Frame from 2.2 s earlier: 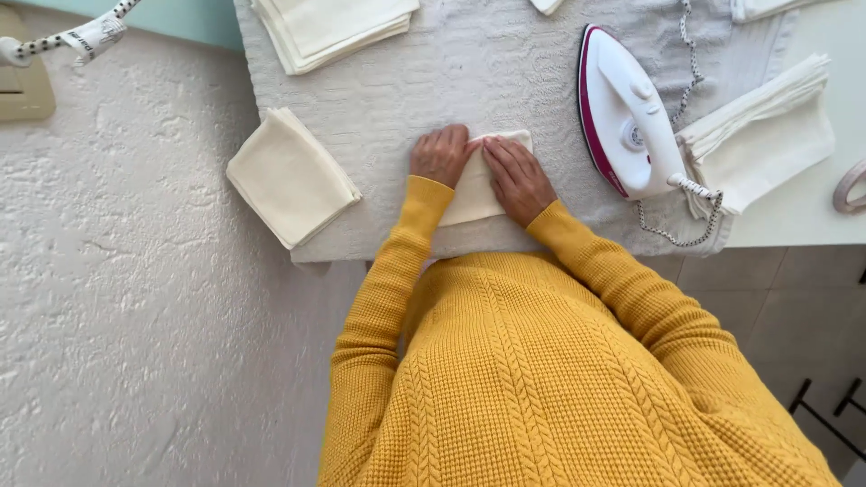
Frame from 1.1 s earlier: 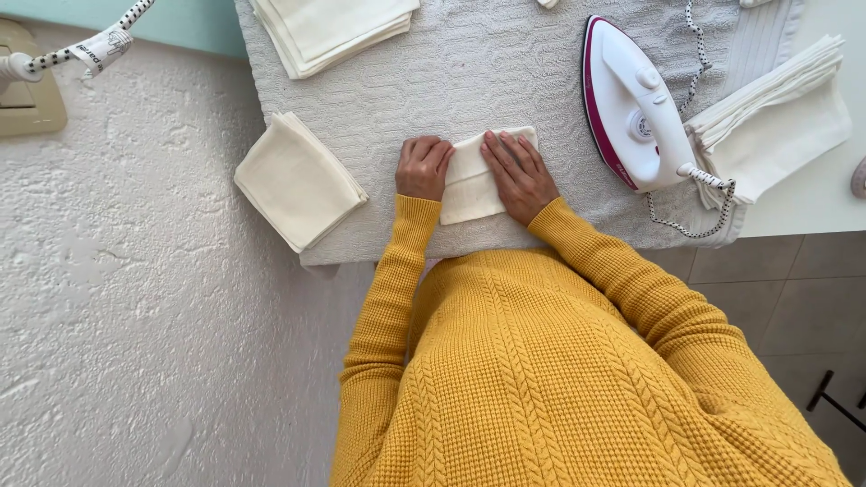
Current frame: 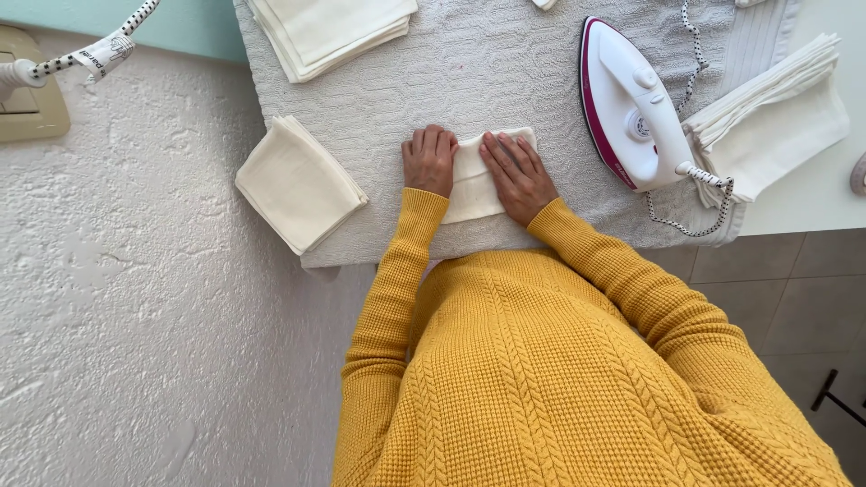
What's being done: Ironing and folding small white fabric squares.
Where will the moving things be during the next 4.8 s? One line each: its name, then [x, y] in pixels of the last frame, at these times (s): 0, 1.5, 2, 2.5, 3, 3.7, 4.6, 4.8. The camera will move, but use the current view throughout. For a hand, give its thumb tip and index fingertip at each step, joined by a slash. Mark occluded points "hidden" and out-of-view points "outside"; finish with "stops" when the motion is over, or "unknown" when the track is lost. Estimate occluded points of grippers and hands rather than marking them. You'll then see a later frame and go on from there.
white and magenta iron: [632, 107] [627, 102] [530, 178] [504, 156] [496, 184] [462, 172] [473, 177] [452, 171]
small white fabric square: [475, 176] [487, 167] [488, 169] [480, 160] [506, 143] stops
left hand: [458, 143]/[449, 141] [482, 185]/[474, 146] [475, 181]/[460, 143] [464, 183]/[439, 148] [422, 194]/[408, 167] [421, 196]/[406, 171] [284, 197]/[260, 198] [269, 197]/[261, 190]
right hand: [497, 171]/[483, 146] [604, 120]/[638, 78] [530, 187]/[550, 176] [492, 161]/[517, 165] [485, 195]/[509, 187] [449, 181]/[474, 176] [462, 184]/[486, 173] [443, 183]/[470, 174]

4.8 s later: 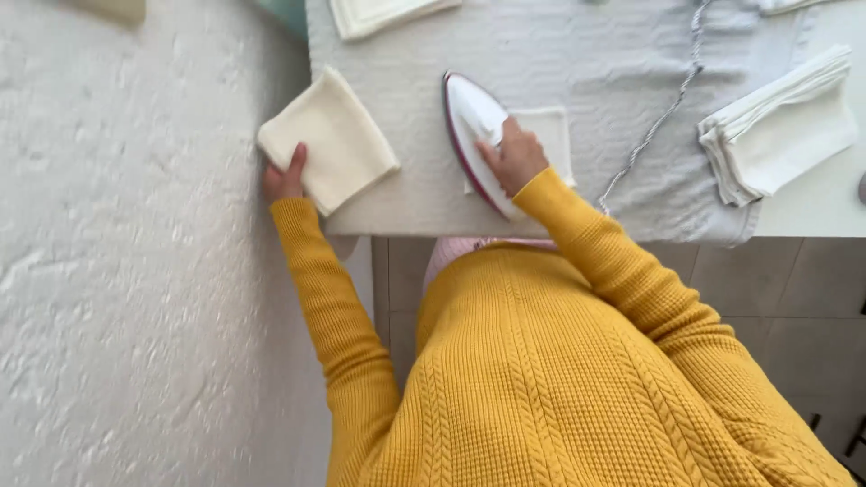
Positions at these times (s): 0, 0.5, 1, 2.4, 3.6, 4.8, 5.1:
white and magenta iron: [483, 141] [479, 125] [494, 115] [503, 98] [540, 81] [505, 115] [485, 113]
small white fabric square: [530, 145] [530, 145] [530, 145] [530, 145] [499, 111] [518, 64] [518, 64]
stack of cream fabric squares: [329, 141] [380, 107] [378, 82] [372, 58] stops
left hand: [301, 145]/[293, 140] [349, 91]/[326, 66] [433, 94]/[417, 51] [446, 117]/[448, 82] [493, 112]/[482, 66] [446, 167]/[449, 155] [447, 161]/[447, 159]
right hand: [476, 142]/[502, 139] [473, 130]/[501, 120] [488, 113]/[514, 116] [501, 89]/[527, 100] [540, 74]/[566, 86] [494, 120]/[528, 106] [478, 116]/[510, 118]

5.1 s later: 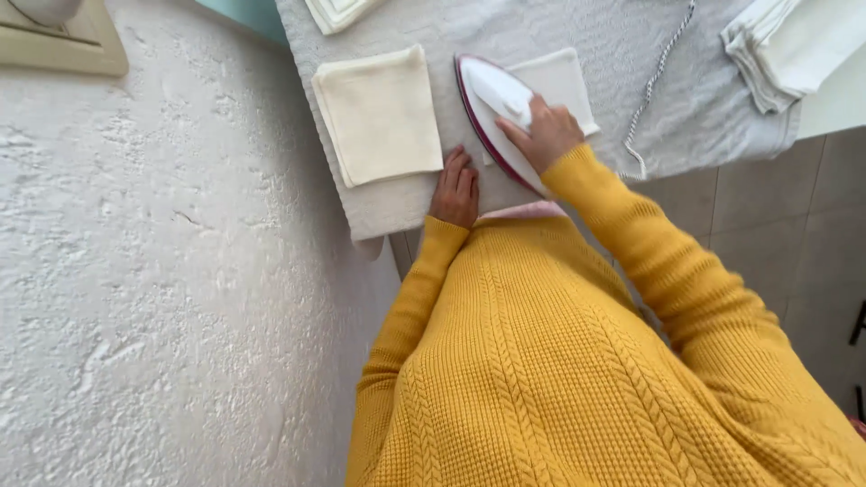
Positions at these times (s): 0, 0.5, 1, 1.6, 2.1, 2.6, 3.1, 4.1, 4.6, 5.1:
white and magenta iron: [503, 119] [497, 113] [503, 107] [525, 111] [535, 83] [542, 78] [548, 74] [572, 72] [581, 76] [613, 83]
small white fabric square: [541, 100] [541, 100] [541, 100] [541, 100] [511, 76] [514, 80] [514, 84] [533, 89] [548, 87] [569, 85]
left hand: [473, 176]/[472, 173] [474, 170]/[475, 166] [481, 174]/[480, 170] [483, 171]/[483, 165] [490, 139]/[500, 98] [508, 111]/[485, 67] [505, 110]/[482, 66] [522, 98]/[515, 55] [525, 98]/[524, 56] [482, 128]/[487, 83]
right hand: [498, 126]/[530, 117] [496, 120]/[528, 115] [503, 110]/[535, 109] [519, 98]/[552, 95] [532, 85]/[567, 81] [540, 77]/[572, 76] [545, 71]/[578, 70] [567, 68]/[599, 72] [576, 76]/[606, 78] [605, 81]/[621, 84]

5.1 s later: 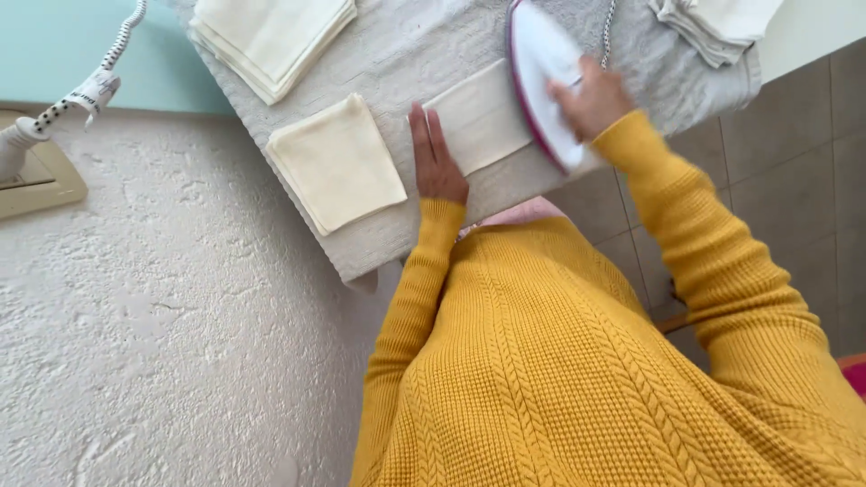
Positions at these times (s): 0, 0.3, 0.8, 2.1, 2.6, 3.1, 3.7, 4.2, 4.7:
white and magenta iron: [551, 84] [468, 123] [466, 126] [489, 113] [500, 103] [530, 81] [647, 39] [647, 39] [620, 56]
small white fabric square: [474, 119] [491, 107] [491, 107] [491, 107] [468, 120] [477, 116] [515, 119] [496, 85] [496, 104]
left hand: [437, 151]/[428, 110] [447, 188]/[437, 161] [445, 184]/[440, 161] [444, 184]/[437, 146] [459, 122]/[425, 90] [457, 121]/[426, 90] [454, 121]/[443, 113] [471, 160]/[475, 155] [454, 119]/[424, 101]
right hand: [546, 82]/[565, 80] [465, 128]/[489, 104] [464, 125]/[490, 117] [486, 104]/[513, 96] [497, 94]/[523, 93] [524, 76]/[553, 72] [524, 75]/[522, 28] [536, 90]/[536, 93] [606, 45]/[621, 51]

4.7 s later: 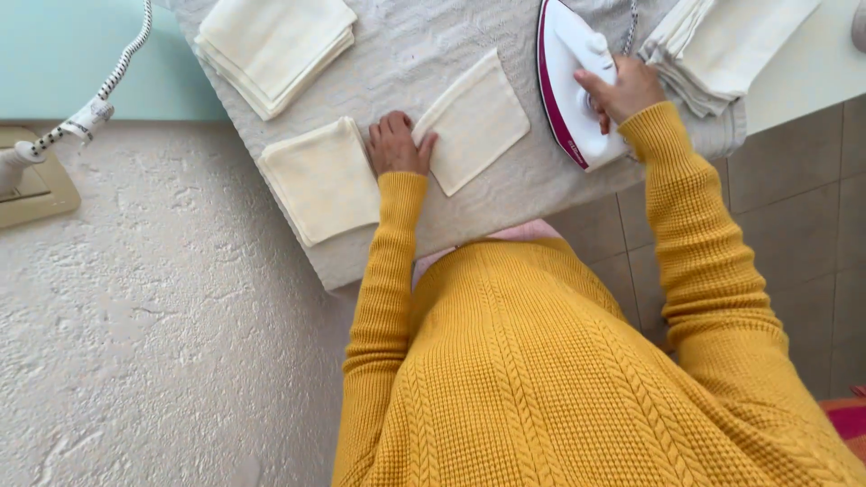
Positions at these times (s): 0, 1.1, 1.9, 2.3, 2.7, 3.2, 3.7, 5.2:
white and magenta iron: [580, 85] [458, 137] [429, 122] [430, 120] [449, 115] [463, 104] [488, 87] [623, 68]
small white fabric square: [470, 123] [468, 99] [468, 99] [468, 99] [468, 99] [438, 120] [435, 122] outside
left hand: [435, 135]/[407, 117] [414, 164]/[400, 139] [422, 185]/[421, 184] [422, 183]/[420, 184] [422, 182]/[418, 170] [438, 152]/[405, 123] [436, 149]/[404, 119] outside
right hand: [576, 75]/[592, 81] [454, 148]/[480, 137] [422, 128]/[454, 122] [423, 123]/[455, 116] [439, 117]/[470, 113] [450, 101]/[484, 98] [472, 84]/[508, 79] outside

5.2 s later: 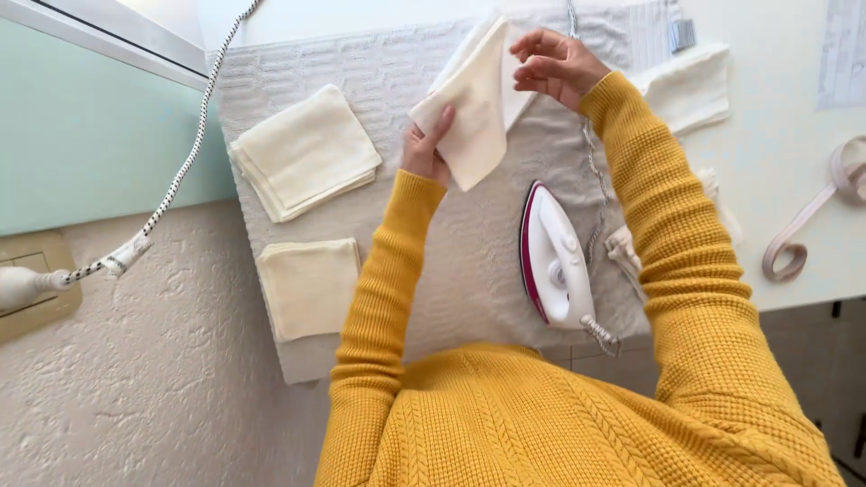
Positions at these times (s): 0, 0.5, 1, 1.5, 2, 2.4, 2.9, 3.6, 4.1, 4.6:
white and magenta iron: [556, 257] [556, 257] [556, 257] [556, 257] [556, 257] [556, 257] [541, 263] [552, 267] [446, 239] [418, 249]
small white fabric square: [470, 108] [513, 72] [480, 60] [485, 57] [487, 51] [483, 91] [483, 91] [483, 91] [483, 91] hidden
small white fabric square: [306, 147] [306, 147] [306, 147] [306, 147] [306, 147] [294, 131] [295, 171] [416, 283] [403, 282] [418, 264]
left hand: [456, 116]/[452, 95] [491, 67]/[509, 42] [449, 89]/[445, 79] [438, 94]/[432, 99] [390, 125]/[379, 103] [387, 148]/[365, 130] [323, 166]/[324, 161] [400, 273]/[385, 261] [372, 262]/[363, 266] [351, 289]/[336, 270]
right hand: [533, 68]/[512, 52] [515, 12]/[507, 7] [507, 29]/[506, 26] [523, 40]/[528, 26] [534, 37]/[540, 26] [588, 177]/[602, 157] [549, 290]/[549, 280] [529, 323]/[544, 316] [415, 284]/[440, 277] [374, 290]/[399, 273]

